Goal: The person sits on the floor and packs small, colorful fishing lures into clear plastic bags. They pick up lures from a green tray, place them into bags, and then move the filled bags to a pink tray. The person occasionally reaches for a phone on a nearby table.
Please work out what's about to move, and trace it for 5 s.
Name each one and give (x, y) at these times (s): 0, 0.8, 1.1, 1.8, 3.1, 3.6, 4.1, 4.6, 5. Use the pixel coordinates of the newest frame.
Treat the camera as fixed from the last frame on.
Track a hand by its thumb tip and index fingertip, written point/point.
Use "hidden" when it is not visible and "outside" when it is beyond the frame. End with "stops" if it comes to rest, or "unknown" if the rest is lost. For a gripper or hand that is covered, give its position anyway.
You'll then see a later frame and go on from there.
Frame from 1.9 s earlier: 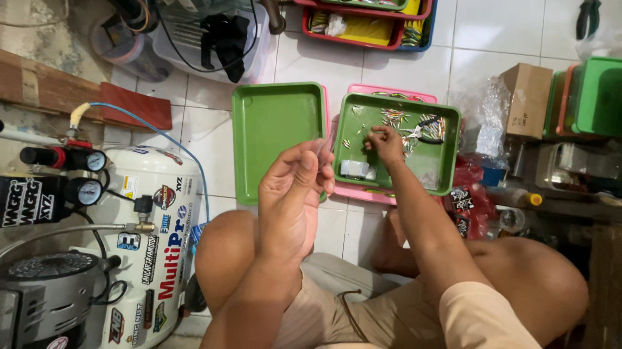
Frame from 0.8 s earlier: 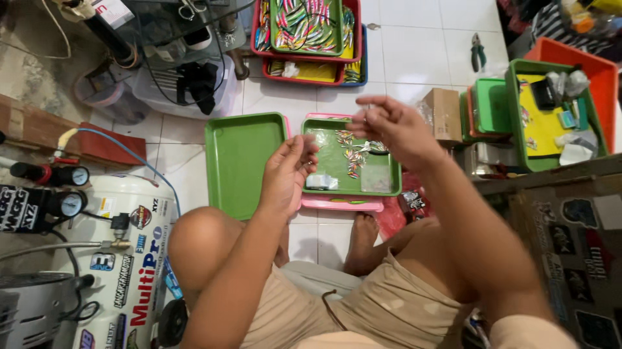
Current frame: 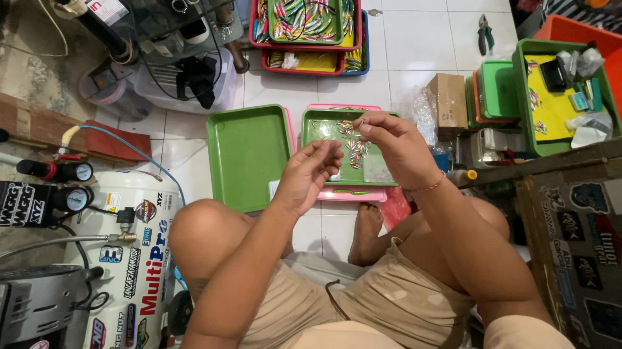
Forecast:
small clear plastic bag: (335, 148) (338, 149) (341, 149) (344, 152) (342, 152) (341, 164) (346, 158) stops
small colorful fishing lure: (358, 126) (352, 134) (351, 137) (347, 144) (352, 141) (348, 149) (348, 154) (351, 160) (348, 165)
left hand: (325, 144)/(335, 143) (332, 149)/(338, 144) (333, 149)/(337, 143) (330, 147)/(339, 144) (326, 146)/(333, 148) (337, 158)/(347, 166) (336, 153)/(346, 159) (342, 157)/(349, 160) (341, 157)/(347, 156)
right hand: (364, 127)/(361, 123) (357, 136)/(356, 129) (352, 140)/(352, 131) (347, 143)/(343, 134) (356, 138)/(358, 129) (353, 149)/(354, 142) (354, 151)/(356, 138) (360, 162)/(358, 148) (361, 162)/(355, 157)

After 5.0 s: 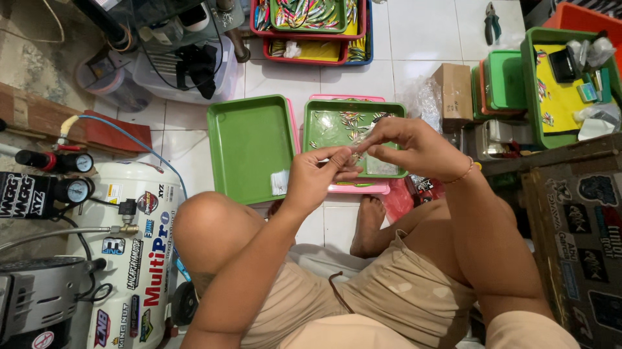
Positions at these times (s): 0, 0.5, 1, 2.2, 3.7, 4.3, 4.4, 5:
small clear plastic bag: (356, 153) (357, 150) (355, 154) (350, 147) (280, 178) hidden hidden hidden
left hand: (347, 148)/(353, 148) (353, 150)/(354, 142) (350, 148)/(357, 140) (342, 141)/(347, 134) (273, 181)/(273, 184) (291, 171)/(291, 167) stops
right hand: (369, 153)/(362, 149) (366, 147)/(358, 140) (367, 156)/(358, 152) (356, 137)/(357, 132) (365, 142)/(355, 134) (338, 151)/(333, 141) (334, 157)/(332, 146) (323, 164)/(321, 156)

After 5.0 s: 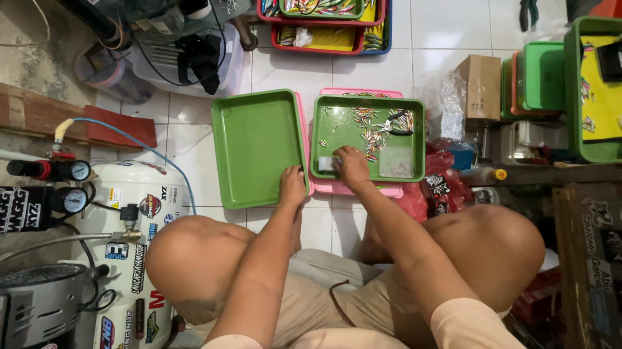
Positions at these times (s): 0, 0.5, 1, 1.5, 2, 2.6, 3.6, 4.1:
small clear plastic bag: (328, 163) (340, 126) (359, 141) (355, 146) (357, 145) (366, 161) (334, 124) (276, 102)
left hand: (301, 174)/(301, 167) (311, 127)/(319, 128) (358, 136)/(376, 136) (349, 138)/(368, 138) (351, 139)/(368, 137) (362, 154)/(375, 186) (334, 132)/(336, 120) (267, 106)/(268, 100)
right hand: (334, 163)/(333, 155) (346, 124)/(343, 112) (366, 145)/(361, 135) (363, 147)/(357, 139) (363, 145)/(359, 142) (360, 174)/(357, 181) (330, 141)/(324, 134) (349, 117)/(352, 123)

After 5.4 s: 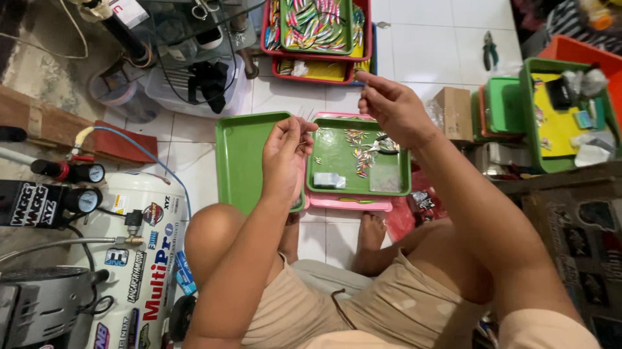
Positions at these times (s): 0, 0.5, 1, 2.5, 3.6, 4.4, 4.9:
small clear plastic bag: (308, 117) (325, 128) (336, 131) (347, 142) (351, 146) (352, 147) (355, 150)
small colorful fishing lure: (362, 84) (390, 114) (388, 120) (374, 139) (366, 144) (361, 150) (358, 153)
left hand: (294, 121)/(299, 123) (312, 130)/(316, 130) (324, 135)/(329, 137) (342, 143)/(351, 149) (343, 144)/(352, 151) (340, 144)/(349, 150) (348, 146)/(356, 149)
right hand: (369, 91)/(364, 74) (395, 115)/(388, 104) (396, 116)/(391, 111) (376, 141)/(378, 132) (371, 144)/(369, 139) (368, 148)/(366, 145) (368, 156)/(361, 154)

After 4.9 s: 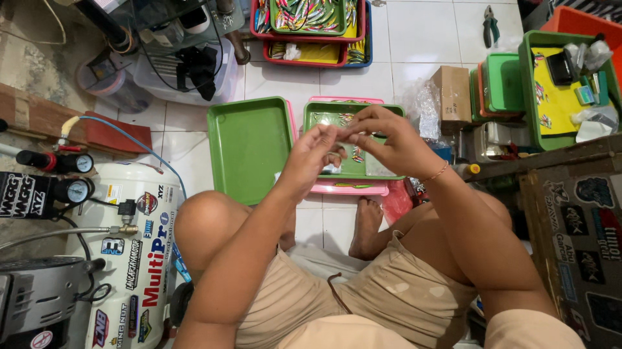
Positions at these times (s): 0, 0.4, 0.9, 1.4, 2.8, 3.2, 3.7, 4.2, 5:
small clear plastic bag: (340, 132) (346, 128) (352, 128) (354, 131) (360, 135) (363, 128) (353, 120) (360, 128) (360, 130)
small colorful fishing lure: (342, 135) (346, 135) (353, 138) (352, 137) (355, 145) (361, 144) (353, 136) (356, 142) (358, 143)
left hand: (333, 128)/(343, 131) (340, 135)/(338, 129) (341, 138)/(351, 133) (346, 142)/(348, 141) (350, 142)/(350, 142) (348, 140)/(363, 143) (344, 138)/(347, 137) (348, 142)/(351, 140) (352, 147)/(351, 142)
right hand: (353, 138)/(346, 135) (351, 140)/(349, 128) (354, 132)/(362, 117) (359, 143)/(360, 129) (377, 128)/(368, 121) (362, 140)/(363, 128) (358, 136)/(363, 93) (367, 143)/(368, 106) (363, 142)/(365, 111)

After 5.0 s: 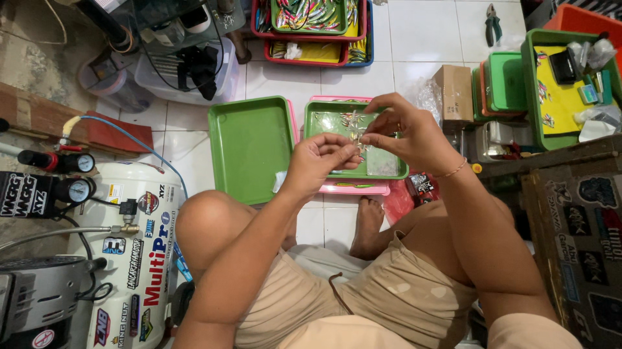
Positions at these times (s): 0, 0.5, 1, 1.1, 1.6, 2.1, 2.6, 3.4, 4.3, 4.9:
small clear plastic bag: (361, 130) (363, 133) (359, 136) (358, 138) (360, 138) (361, 132) (363, 136) (357, 129) (269, 172) (271, 178)
left hand: (353, 147)/(351, 142) (356, 150)/(357, 144) (348, 140)/(354, 133) (347, 141)/(352, 134) (352, 145)/(351, 136) (356, 147)/(353, 137) (359, 148)/(354, 137) (344, 134)/(353, 131) (263, 176)/(264, 178) (267, 186)/(267, 189)
right hand: (364, 141)/(366, 110) (368, 147)/(367, 117) (369, 141)/(368, 131) (365, 151)/(366, 138) (364, 147)/(360, 141) (361, 147)/(361, 135) (366, 146)/(363, 136) (364, 124)/(360, 99) (339, 158)/(335, 145) (329, 168)/(326, 152)

